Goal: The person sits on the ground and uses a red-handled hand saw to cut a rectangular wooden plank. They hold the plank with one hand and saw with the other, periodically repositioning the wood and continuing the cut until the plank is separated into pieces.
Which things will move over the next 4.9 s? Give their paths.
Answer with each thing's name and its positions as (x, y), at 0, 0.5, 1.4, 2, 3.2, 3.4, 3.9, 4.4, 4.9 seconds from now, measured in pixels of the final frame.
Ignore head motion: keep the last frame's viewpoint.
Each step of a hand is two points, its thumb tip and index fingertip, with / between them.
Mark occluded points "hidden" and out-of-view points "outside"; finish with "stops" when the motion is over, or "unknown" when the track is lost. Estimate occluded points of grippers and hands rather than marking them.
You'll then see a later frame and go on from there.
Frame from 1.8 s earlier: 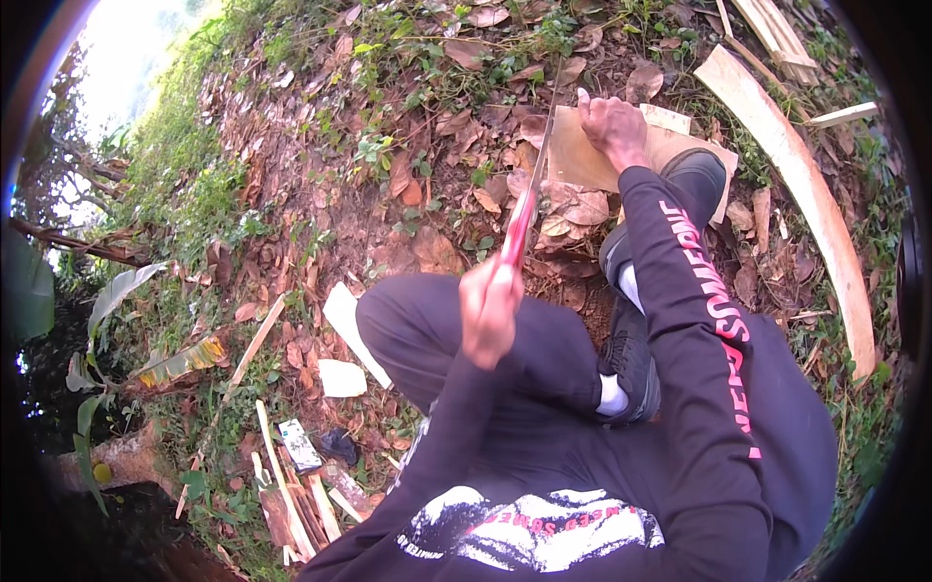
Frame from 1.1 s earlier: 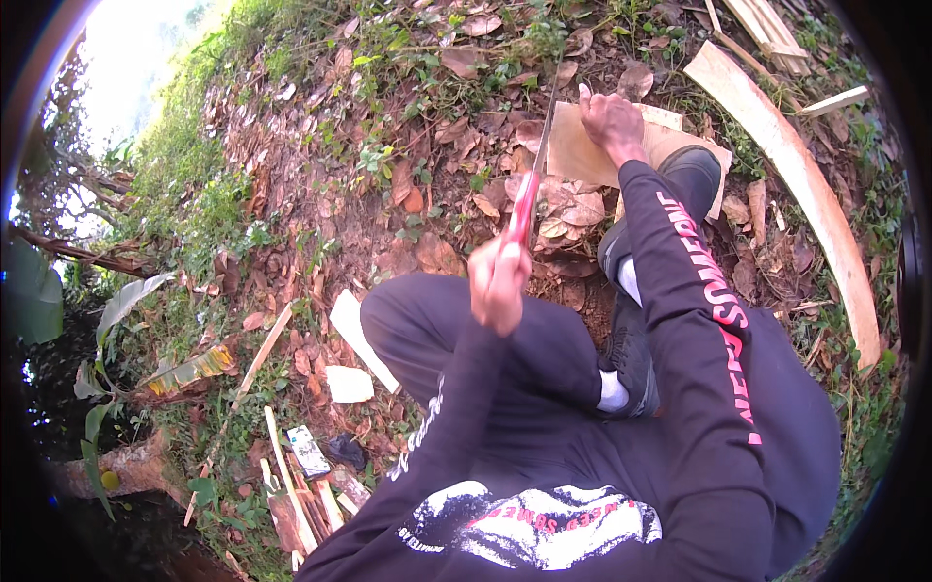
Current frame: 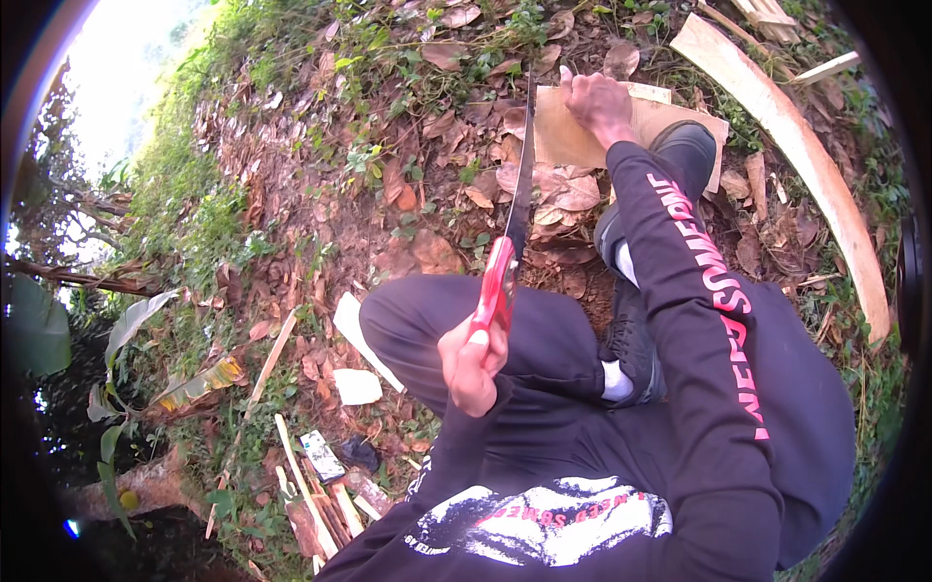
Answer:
red-handled hand saw: (505, 259) (515, 207) (518, 220) (529, 188) (168, 459) (148, 317) (354, 106) (407, 213) (433, 210)
rectangular wooden plank: (629, 137) (630, 139) (626, 128) (652, 129) (652, 129) (648, 126) (650, 185) (649, 170) (638, 181)
left hand: (481, 318)/(500, 337) (492, 267)/(510, 286) (497, 289)/(515, 308) (494, 237)/(509, 266) (91, 473)/(130, 464) (77, 341)/(120, 338) (306, 129)/(349, 141) (390, 227)/(418, 245) (432, 248)/(446, 264)
right hand: (560, 74)/(577, 99) (561, 70)/(578, 96) (562, 63)/(580, 92) (658, 17)/(663, 19) (732, 205)/(751, 137) (658, 169)/(695, 112) (621, 203)/(644, 127) (619, 219)/(638, 139) (535, 184)/(558, 159)

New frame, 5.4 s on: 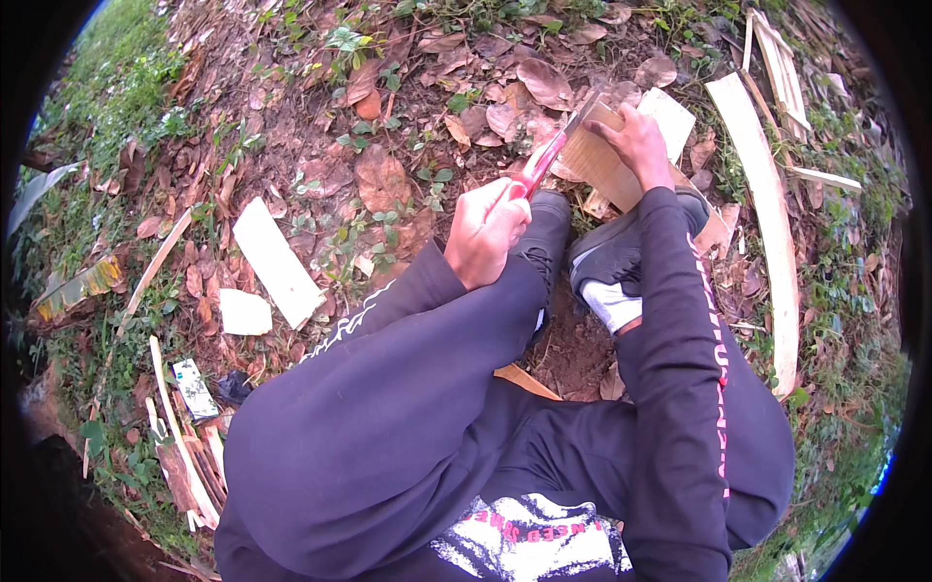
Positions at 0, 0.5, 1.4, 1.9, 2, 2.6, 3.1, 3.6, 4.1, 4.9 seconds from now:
red-handled hand saw: (550, 154) (550, 152) (534, 199) (565, 178) (544, 220) (561, 165) (575, 131) (547, 100) (325, 6) outside
rectangular wooden plank: (629, 172) (632, 166) (634, 164) (643, 168) (644, 168) (641, 167) (641, 164) (642, 152) (708, 137) (695, 180)
left hand: (523, 204)/(525, 220) (519, 208)/(518, 229) (495, 252)/(489, 272) (530, 217)/(522, 236) (497, 279)/(492, 297) (530, 210)/(517, 227) (537, 173)/(534, 195) (463, 96)/(500, 135) (199, 110)/(289, 122) (315, 35)/(375, 74)
right hand: (587, 123)/(619, 124) (598, 124)/(616, 118) (613, 132)/(634, 123) (622, 140)/(638, 132) (626, 140)/(642, 129) (609, 142)/(629, 124) (618, 139)/(635, 127) (641, 125)/(661, 111) (732, 99)/(740, 93) (653, 147)/(663, 127)

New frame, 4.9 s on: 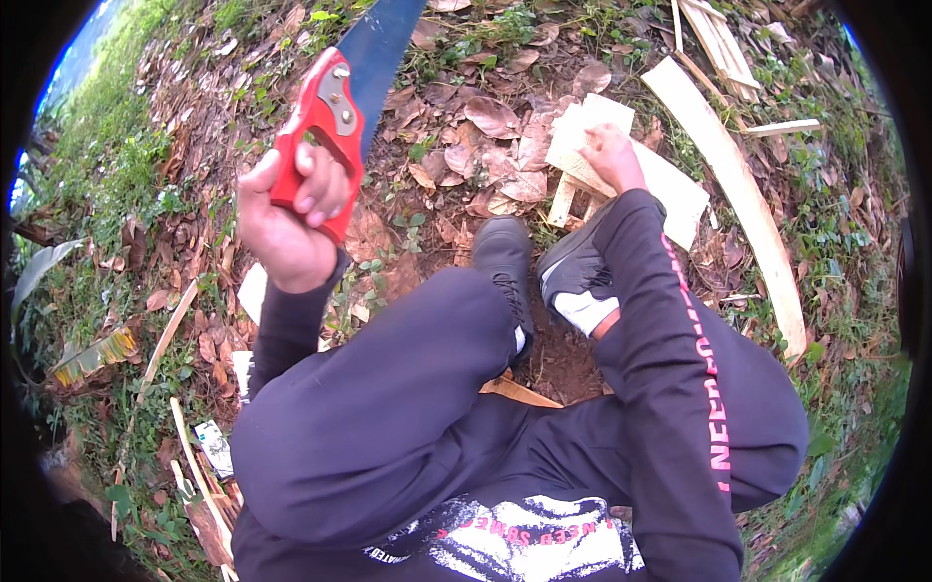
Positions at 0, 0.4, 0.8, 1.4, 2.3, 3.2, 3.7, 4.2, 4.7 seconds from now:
red-handled hand saw: (338, 95) (433, 18) (570, 127) (559, 159) (502, 150) (482, 143) (465, 158) (483, 217) (498, 246)
rectangular wooden plank: (629, 172) (629, 179) (620, 160) (634, 174) (634, 174) (584, 183) (564, 175) (561, 186) (579, 197)
left hand: (265, 153)/(301, 167) (321, 40)/(362, 73) (562, 202)/(571, 222) (546, 216)/(552, 235) (483, 197)/(494, 211) (464, 190)/(476, 204) (450, 205)/(463, 220) (471, 274)/(481, 287) (487, 301)/(494, 319)
right hand: (576, 154)/(585, 133) (593, 162)/(641, 112) (603, 155)/(647, 110) (685, 167)/(700, 156) (578, 138)/(600, 108) (642, 194)/(644, 171) (630, 146)/(633, 132) (525, 165)/(542, 151) (535, 167)/(547, 147)

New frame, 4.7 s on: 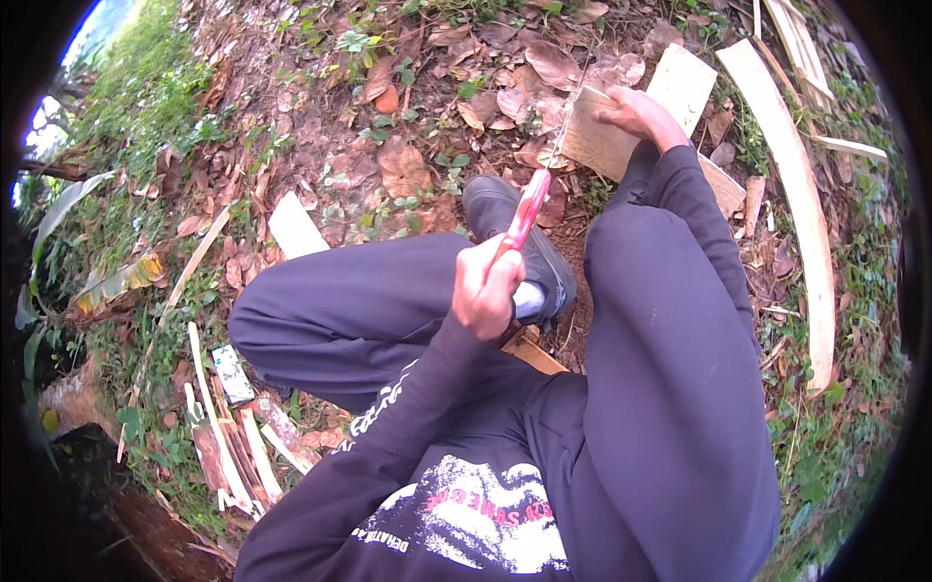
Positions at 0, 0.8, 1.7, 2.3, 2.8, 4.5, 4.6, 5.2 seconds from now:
red-handled hand saw: (536, 192) (549, 208) (514, 231) (537, 206) (525, 227) (561, 146) (560, 148) (539, 192)
rectangular wooden plank: (641, 153) (658, 161) (665, 158) (661, 158) stops
left hand: (512, 255)/(519, 278) (519, 274)/(523, 299) (465, 312)/(478, 330) (497, 284)/(508, 304) (480, 319)/(490, 335) (545, 180)/(542, 221) (545, 180)/(541, 222) (523, 228)/(518, 268)
right hand: (593, 115)/(609, 96) (589, 116)/(608, 105) (599, 108)/(618, 93) (596, 111)/(613, 95) (599, 106)/(614, 92) (600, 102)/(610, 90) (601, 100)/(610, 89) (606, 100)/(629, 95)

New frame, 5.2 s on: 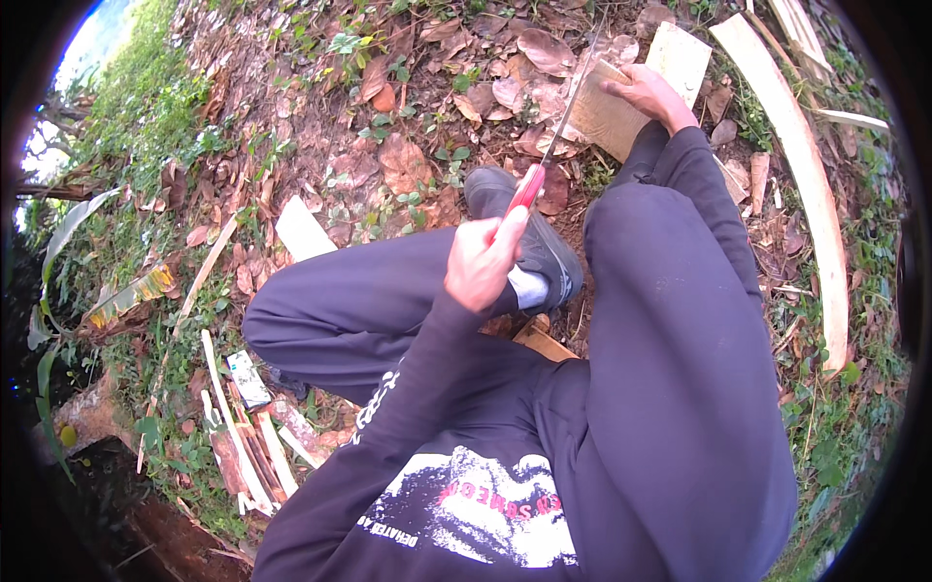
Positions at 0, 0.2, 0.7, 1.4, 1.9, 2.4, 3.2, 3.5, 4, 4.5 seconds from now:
red-handled hand saw: (532, 180) (523, 192) (506, 178) (532, 194) (556, 176) (522, 194) (539, 231) (529, 227) (522, 227) (539, 206)
left hand: (517, 217)/(515, 258) (507, 228)/(502, 268) (479, 260)/(476, 270) (514, 277)/(501, 285) (537, 255)/(522, 269) (508, 276)/(494, 287) (517, 317)/(504, 321) (511, 314)/(497, 322) (507, 312)/(492, 321) (526, 291)/(511, 303)

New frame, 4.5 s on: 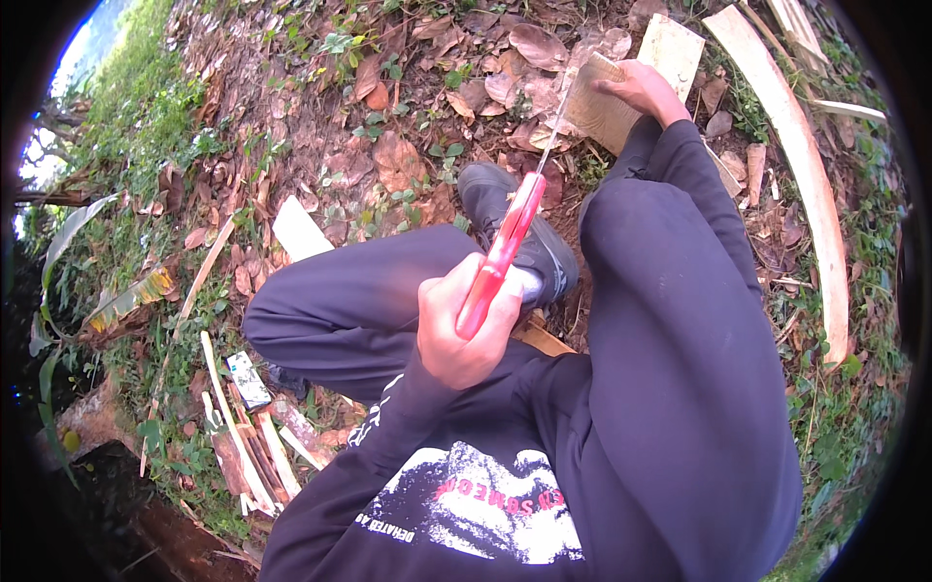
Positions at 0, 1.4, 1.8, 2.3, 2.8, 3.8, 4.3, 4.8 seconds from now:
red-handled hand saw: (529, 195) (499, 263) (572, 65) (584, 65) (503, 223) (571, 75) (568, 76) (542, 145)
left hand: (517, 283)/(501, 296) (479, 366)/(464, 366) (564, 136)/(561, 153) (574, 113)/(574, 126) (482, 279)/(482, 292) (558, 126)/(559, 137) (559, 126)/(560, 140) (522, 212)/(521, 228)

